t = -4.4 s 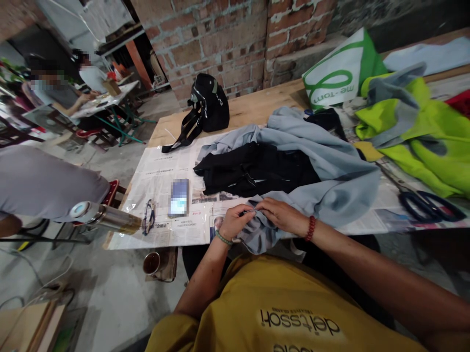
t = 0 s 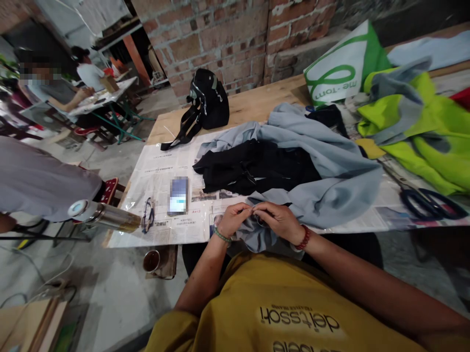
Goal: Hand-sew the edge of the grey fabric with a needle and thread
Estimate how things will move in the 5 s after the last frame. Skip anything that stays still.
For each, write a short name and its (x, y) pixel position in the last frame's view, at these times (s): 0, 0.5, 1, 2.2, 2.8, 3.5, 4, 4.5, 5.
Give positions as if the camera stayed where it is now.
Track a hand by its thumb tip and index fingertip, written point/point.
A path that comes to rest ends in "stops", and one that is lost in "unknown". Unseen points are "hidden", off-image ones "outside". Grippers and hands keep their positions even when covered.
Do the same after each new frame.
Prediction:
sewing needle with thread: (253, 210) (254, 210) (251, 203) (260, 202) (279, 186) (282, 203) (261, 225) (259, 220) (259, 220)
right hand: (256, 211)/(253, 212) (257, 211)/(254, 214) (252, 201)/(252, 202) (264, 201)/(257, 200) (281, 185)/(278, 186) (287, 203)/(280, 204) (263, 229)/(258, 231) (262, 222)/(260, 227) (262, 223)/(260, 228)

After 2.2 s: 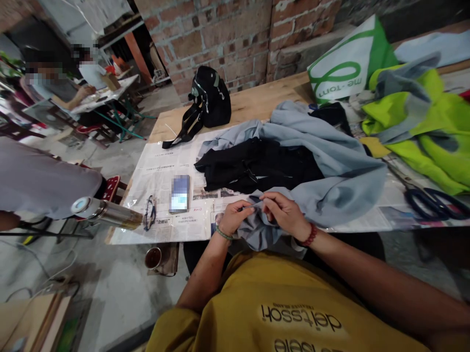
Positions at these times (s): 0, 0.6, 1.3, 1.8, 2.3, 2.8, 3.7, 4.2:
sewing needle with thread: (262, 200) (282, 184) (285, 202) (263, 224) (261, 218) (261, 219) (260, 216) (259, 216)
right hand: (266, 199)/(260, 198) (284, 184)/(280, 185) (289, 202)/(283, 202) (265, 227)/(260, 229) (264, 221)/(262, 226) (264, 222)/(262, 227) (262, 218)/(262, 224) (261, 218)/(260, 223)

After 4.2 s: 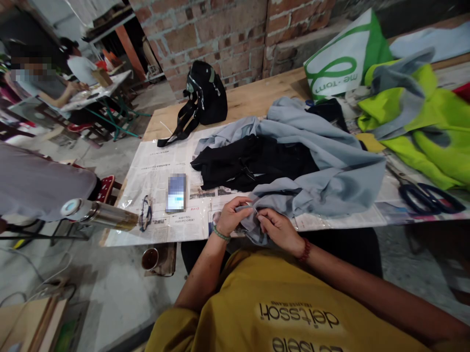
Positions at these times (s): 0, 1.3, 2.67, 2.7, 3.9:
left hand: (253, 210)/(252, 202) (254, 212)/(256, 210) stops
right hand: (259, 216)/(258, 221) (259, 216)/(258, 222) (261, 219)/(256, 211) stops

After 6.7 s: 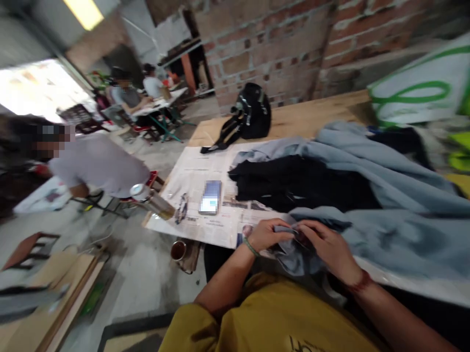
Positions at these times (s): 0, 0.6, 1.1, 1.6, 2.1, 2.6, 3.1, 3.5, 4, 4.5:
grey fabric: (382, 219) (390, 204) (400, 223) (405, 217) (428, 227) (442, 240) (436, 241) (427, 240) (435, 241) (423, 233)
sewing needle with thread: (299, 227) (336, 204) (373, 170) (319, 210) (355, 218) (366, 225) (366, 227) (359, 225) (343, 210) (292, 224)
left hand: (294, 236)/(292, 230) (295, 237)/(292, 234) (293, 231)/(288, 230) (279, 219)/(278, 219) (287, 226)/(284, 223) (290, 235)/(287, 231) (287, 240)/(288, 236) (282, 240)/(285, 236) (281, 243)/(284, 239) (287, 242)/(287, 237)
right hand: (301, 226)/(297, 226) (341, 202)/(340, 205) (405, 158)/(390, 156) (321, 211)/(317, 212) (357, 221)/(350, 223) (371, 227)/(361, 232) (370, 228)/(362, 234) (363, 227)/(355, 229) (348, 215)/(337, 209) (297, 228)/(287, 229)

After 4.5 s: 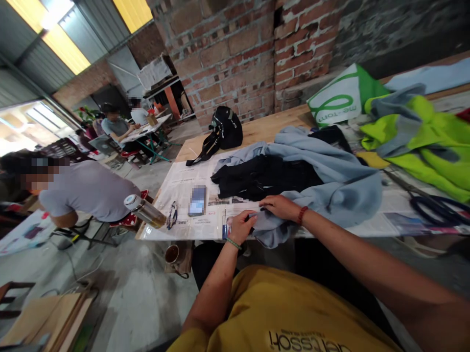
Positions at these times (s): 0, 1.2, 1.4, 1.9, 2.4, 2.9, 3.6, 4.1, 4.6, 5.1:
sewing needle with thread: (260, 204) (260, 216) (260, 215) (258, 213) (260, 211) (264, 212) (263, 215) (267, 209) (263, 220) (261, 218)
right hand: (264, 206)/(258, 209) (267, 217)/(261, 224) (267, 217)/(261, 224) (258, 214)/(252, 200) (259, 210)/(261, 212) (264, 209)/(267, 215) (257, 218)/(269, 222) (271, 211)/(266, 209) (266, 221)/(264, 222) (263, 219)/(261, 222)

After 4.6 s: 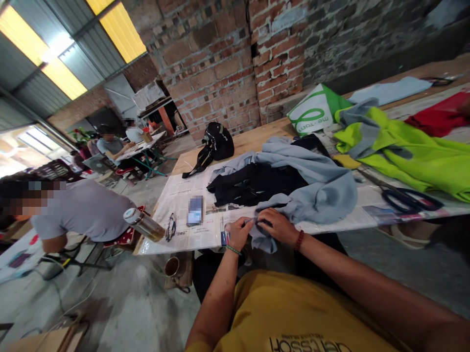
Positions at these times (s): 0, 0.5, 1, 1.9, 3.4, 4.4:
sewing needle with thread: (257, 221) (255, 220) (252, 220) (255, 219) (251, 223) (256, 197)
right hand: (259, 222)/(258, 223) (257, 220)/(255, 223) (254, 222)/(251, 222) (257, 220)/(255, 221) (251, 224)/(250, 225) (258, 197)/(259, 198)

